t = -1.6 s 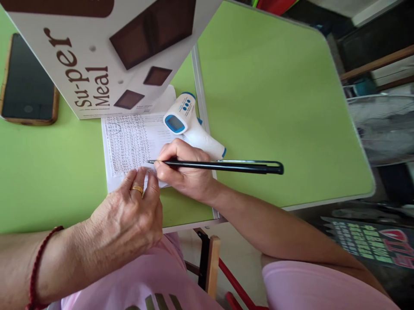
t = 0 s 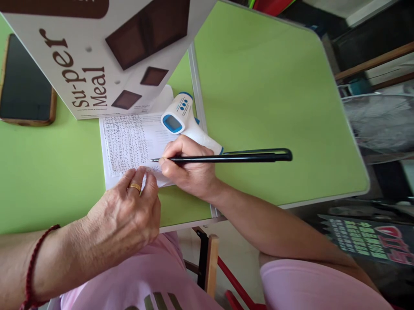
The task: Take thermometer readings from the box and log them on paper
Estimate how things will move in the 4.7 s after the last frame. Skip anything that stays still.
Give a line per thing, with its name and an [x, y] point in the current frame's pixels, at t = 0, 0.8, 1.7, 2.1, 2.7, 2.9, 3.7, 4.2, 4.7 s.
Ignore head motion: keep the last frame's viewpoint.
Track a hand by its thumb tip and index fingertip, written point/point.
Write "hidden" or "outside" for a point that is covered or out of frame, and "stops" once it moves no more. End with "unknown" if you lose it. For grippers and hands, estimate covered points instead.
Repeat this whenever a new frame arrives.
white NutriMotion Super Meal box: [116, 41] [116, 41] [116, 41] [116, 41] [97, 13] [91, 4] [139, 42] [138, 42] [141, 44]
black pen: [222, 158] [221, 159] [217, 160] [176, 170] [144, 182] stops
white and blue infrared thermometer: [189, 125] [189, 125] [189, 125] [189, 125] [181, 123] [181, 119] [164, 164] [174, 153] [172, 155]
left hand: [147, 202]/[150, 189] [146, 203]/[149, 191] [147, 201]/[148, 191] [150, 140]/[143, 114] unknown
right hand: [160, 159]/[169, 165] [159, 159]/[169, 166] [157, 160]/[166, 166] [162, 150]/[148, 147] [169, 137]/[185, 112] [173, 134]/[182, 123] [152, 188]/[152, 174] [156, 178]/[159, 170] [154, 182]/[158, 174]

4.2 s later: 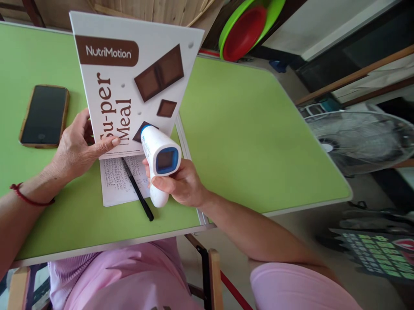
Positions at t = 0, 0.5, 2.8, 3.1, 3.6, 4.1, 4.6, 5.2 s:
black pen: [137, 189] [137, 189] [139, 169] [165, 154] [179, 165] [186, 166] stops
white and blue infrared thermometer: [160, 162] [158, 164] [171, 142] stops
left hand: [122, 141]/[105, 120] [121, 141]/[103, 125] [113, 156]/[114, 145] [152, 235]/[144, 230] [139, 216]/[142, 221] [140, 216]/[145, 218] stops
right hand: [148, 183]/[152, 178] [146, 185]/[151, 182] [139, 175]/[130, 163] [160, 162]/[154, 139] [148, 163]/[144, 163] [144, 167]/[149, 172] stops

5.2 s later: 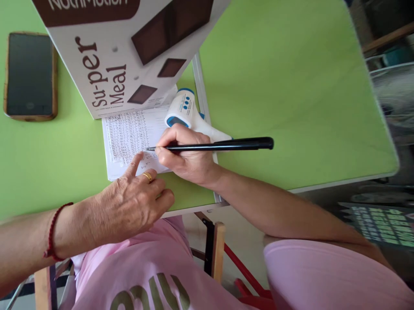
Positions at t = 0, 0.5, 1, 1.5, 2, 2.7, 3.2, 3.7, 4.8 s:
white NutriMotion Super Meal box: [129, 41] [129, 41] [129, 41] [129, 41] [129, 41] [129, 41] [129, 41] [120, 11] [104, 22]
black pen: [210, 146] [209, 146] [213, 146] [219, 139] [217, 141] [215, 141] [207, 164] [153, 170] [153, 170]
white and blue infrared thermometer: [191, 116] [191, 116] [191, 116] [191, 116] [191, 116] [191, 116] [191, 116] [187, 107] [155, 125]
left hand: [150, 200]/[155, 202] [151, 198]/[155, 201] [151, 199]/[156, 202] [151, 199]/[155, 202] [151, 200]/[155, 203] [152, 200]/[155, 202] [160, 182]/[155, 176] [109, 102]/[97, 88] [90, 85]/[76, 63]
right hand: [153, 149]/[162, 154] [154, 149]/[162, 154] [155, 148]/[164, 154] [160, 146]/[168, 152] [158, 148]/[166, 153] [156, 148]/[165, 152] [164, 148]/[158, 144] [172, 129]/[177, 103] [132, 151]/[143, 155]

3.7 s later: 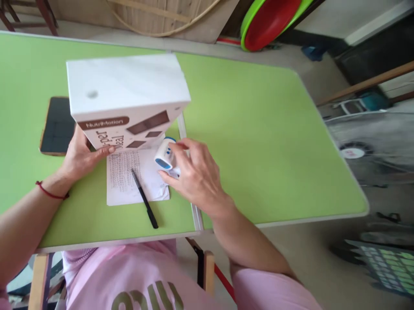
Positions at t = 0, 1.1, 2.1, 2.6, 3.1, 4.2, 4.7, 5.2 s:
white NutriMotion Super Meal box: [126, 108] [117, 119] [122, 117] [123, 118] [110, 97] [131, 110] stops
black pen: [144, 198] [144, 198] [144, 198] [144, 198] [144, 198] [147, 195] [182, 206] [184, 200]
white and blue infrared thermometer: [168, 157] [139, 179] [136, 178] [137, 178] [165, 178] [177, 162] stops
left hand: [115, 150]/[108, 136] [104, 146]/[97, 124] [113, 152]/[106, 129] [115, 151]/[102, 123] [111, 145]/[93, 118] [107, 140]/[82, 125] [105, 142]/[93, 152] [111, 148]/[98, 159]
right hand: [160, 167]/[164, 150] [126, 189]/[135, 190] [121, 188]/[131, 195] [120, 187]/[129, 192] [148, 188]/[153, 189] [138, 189]/[144, 185] [170, 194]/[170, 184] [153, 188]/[151, 187]

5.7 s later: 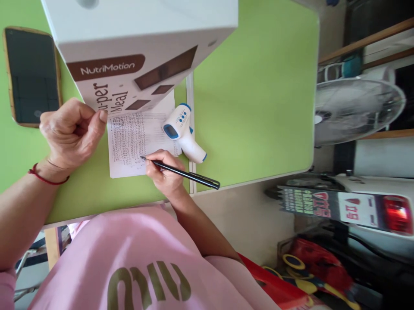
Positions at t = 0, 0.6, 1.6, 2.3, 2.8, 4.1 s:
black pen: [180, 171] [179, 173] [181, 173] [186, 172] [186, 172] [198, 179]
right hand: [147, 161]/[146, 163] [147, 162]/[146, 165] [149, 160]/[149, 163] [155, 159]/[154, 163] [155, 160]/[154, 165] [166, 157]/[165, 154]

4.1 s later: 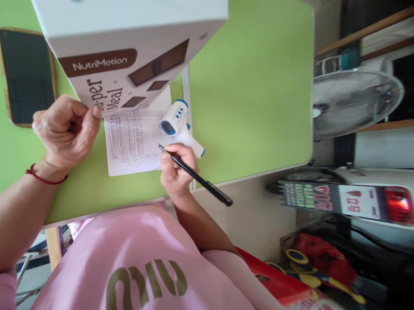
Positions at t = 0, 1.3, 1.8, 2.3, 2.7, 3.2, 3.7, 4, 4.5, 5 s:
white NutriMotion Super Meal box: [126, 47] [126, 47] [118, 57] [111, 67] [120, 99] [119, 96] [121, 94] [122, 95] hidden hidden
black pen: [195, 175] [148, 147] stops
white and blue infrared thermometer: [180, 127] [180, 127] [176, 123] [185, 171] [155, 191] [148, 181] [148, 181] [148, 182] [192, 135] [189, 124]
right hand: [164, 155]/[162, 151] [194, 199]/[205, 213] [169, 140]/[182, 121] [164, 198]/[162, 185] [140, 215]/[137, 199] [134, 198]/[133, 194] [132, 200]/[132, 194] [134, 199]/[129, 188] [178, 151]/[184, 134] [171, 136]/[175, 123]

